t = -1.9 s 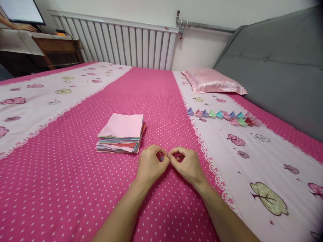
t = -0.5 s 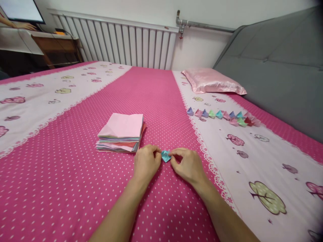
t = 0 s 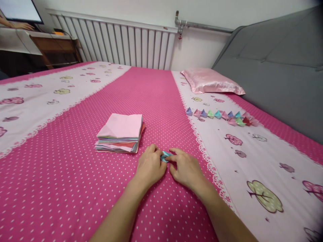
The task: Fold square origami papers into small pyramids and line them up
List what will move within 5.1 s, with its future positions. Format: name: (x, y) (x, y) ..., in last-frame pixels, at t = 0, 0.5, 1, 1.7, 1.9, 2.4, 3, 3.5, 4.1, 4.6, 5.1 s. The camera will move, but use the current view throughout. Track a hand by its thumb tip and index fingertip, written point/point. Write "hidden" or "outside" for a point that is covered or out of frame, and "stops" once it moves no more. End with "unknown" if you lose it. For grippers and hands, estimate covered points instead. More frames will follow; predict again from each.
light blue origami piece: (165, 157) (166, 156) (172, 162) (170, 164) (170, 163) (168, 162) (168, 163) (170, 163) stops
left hand: (161, 159)/(163, 159) (163, 157)/(162, 158) (169, 159)/(169, 163) (169, 160)/(168, 161) (169, 159)/(167, 161) (163, 158)/(162, 163) (163, 158)/(163, 162) (164, 159)/(164, 164) (167, 161)/(167, 162) stops
right hand: (172, 163)/(165, 158) (174, 161)/(166, 158) (177, 159)/(176, 161) (172, 159)/(171, 161) (173, 158)/(172, 160) (173, 158)/(172, 163) (172, 158)/(172, 162) (176, 161)/(175, 163) (172, 160)/(173, 163) stops

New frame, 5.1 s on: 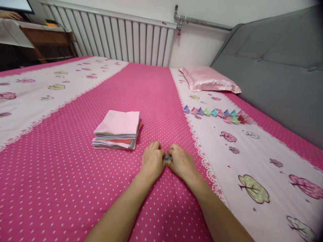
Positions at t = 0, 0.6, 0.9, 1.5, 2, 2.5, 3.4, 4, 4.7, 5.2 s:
light blue origami piece: (168, 159) (167, 158) (167, 158) (165, 156) (185, 136) (228, 118) (219, 116) (219, 117) (217, 120) (217, 120)
left hand: (164, 158)/(164, 158) (163, 159)/(167, 155) (157, 152)/(160, 145) (156, 147)/(157, 144) (157, 145)/(156, 143) (158, 145)/(156, 144) (159, 147)/(156, 146) (159, 147)/(156, 146) (158, 150)/(159, 150) (148, 150)/(149, 152)
right hand: (169, 158)/(169, 159) (174, 160)/(168, 150) (180, 160)/(170, 152) (175, 157)/(171, 157) (196, 139)/(192, 139) (236, 121)/(232, 120) (226, 118)/(224, 116) (224, 120)/(226, 115) (211, 122)/(215, 117) (140, 122)/(139, 117)

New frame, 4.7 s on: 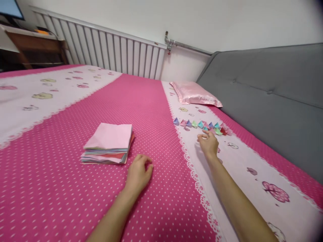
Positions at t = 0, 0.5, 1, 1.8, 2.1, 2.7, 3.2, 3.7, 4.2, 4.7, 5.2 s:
pink square paper sheet: (111, 136) (111, 136) (111, 136) (111, 136) (111, 136) (111, 136) (110, 138) (108, 139) (131, 136) (166, 176) (166, 168)
left hand: (151, 164)/(152, 164) (141, 165)/(141, 166) (142, 174)/(141, 172) (142, 173)/(141, 172) (142, 172)/(141, 172) (143, 172)/(141, 171) (142, 173)/(141, 172) (143, 173)/(140, 172) (142, 171)/(140, 171) (140, 160)/(140, 162) (164, 180)/(166, 163)
right hand: (199, 135)/(202, 130) (134, 137)/(133, 132) (124, 149)/(116, 143) (126, 153)/(118, 144) (126, 154)/(119, 144) (128, 152)/(120, 144) (124, 152)/(121, 145) (123, 148)/(123, 145) (150, 141)/(151, 139) (190, 188)/(186, 182) (158, 174)/(160, 158)

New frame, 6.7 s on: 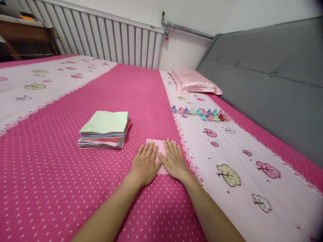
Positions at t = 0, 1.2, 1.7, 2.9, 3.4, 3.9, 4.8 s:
pink square paper sheet: (161, 155) (169, 148) (167, 152) (164, 157) (164, 159) (160, 159) (160, 159)
left hand: (160, 160)/(157, 147) (151, 145)/(143, 136) (150, 146)/(145, 138) (152, 162)/(150, 152) (167, 162)/(166, 147) (163, 167)/(164, 150) (152, 155)/(144, 142)
right hand: (159, 154)/(165, 141) (180, 143)/(183, 135) (184, 141)/(185, 139) (176, 157)/(174, 148) (176, 154)/(176, 144) (152, 164)/(152, 145) (167, 151)/(174, 141)

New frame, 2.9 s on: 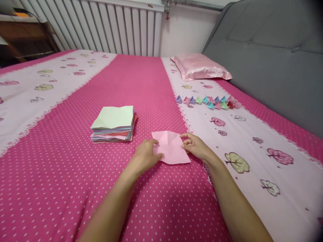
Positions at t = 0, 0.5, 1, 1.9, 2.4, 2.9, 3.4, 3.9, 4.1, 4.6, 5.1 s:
pink square paper sheet: (171, 147) (171, 149) (167, 150) (167, 150) (167, 150) (170, 149) (169, 143) (174, 141) (176, 141) (175, 146) (175, 147)
left hand: (159, 152)/(157, 143) (173, 152)/(172, 138) (171, 157)/(170, 141) (159, 146)/(151, 135) (149, 138)/(150, 135) (160, 150)/(152, 131) (160, 141)/(157, 129) (161, 135)/(156, 125) (168, 139)/(165, 127) (176, 145)/(179, 149) (175, 144)/(179, 149)
right hand: (182, 147)/(180, 138) (182, 144)/(182, 135) (160, 154)/(159, 137) (173, 142)/(180, 132) (185, 136)/(185, 134) (181, 144)/(181, 131) (183, 141)/(177, 132) (184, 138)/(181, 129) (183, 139)/(180, 129) (178, 142)/(179, 130) (179, 138)/(175, 135)

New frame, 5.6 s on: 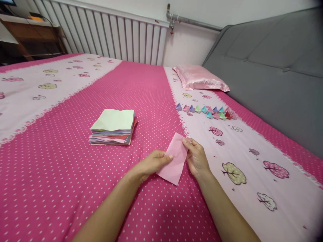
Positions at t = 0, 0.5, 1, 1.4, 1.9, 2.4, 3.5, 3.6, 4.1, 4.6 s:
pink square paper sheet: (174, 159) (171, 162) (171, 180) (170, 181) (170, 177) (173, 157) (169, 152) (170, 150) (173, 149) (173, 151)
left hand: (176, 157)/(177, 166) (175, 155)/(175, 164) (178, 172)/(167, 179) (177, 173)/(162, 175) (179, 171)/(175, 180) (176, 158)/(177, 162) (170, 150)/(169, 146) (168, 147)/(165, 143) (172, 146)/(171, 147) (172, 149)/(174, 151)
right hand: (183, 140)/(185, 142) (181, 142)/(179, 142) (176, 164)/(173, 159) (175, 164)/(174, 163) (180, 151)/(181, 153) (182, 143)/(181, 135) (176, 147)/(174, 146) (177, 146)/(176, 145) (180, 144)/(181, 142) (181, 143)/(179, 142)

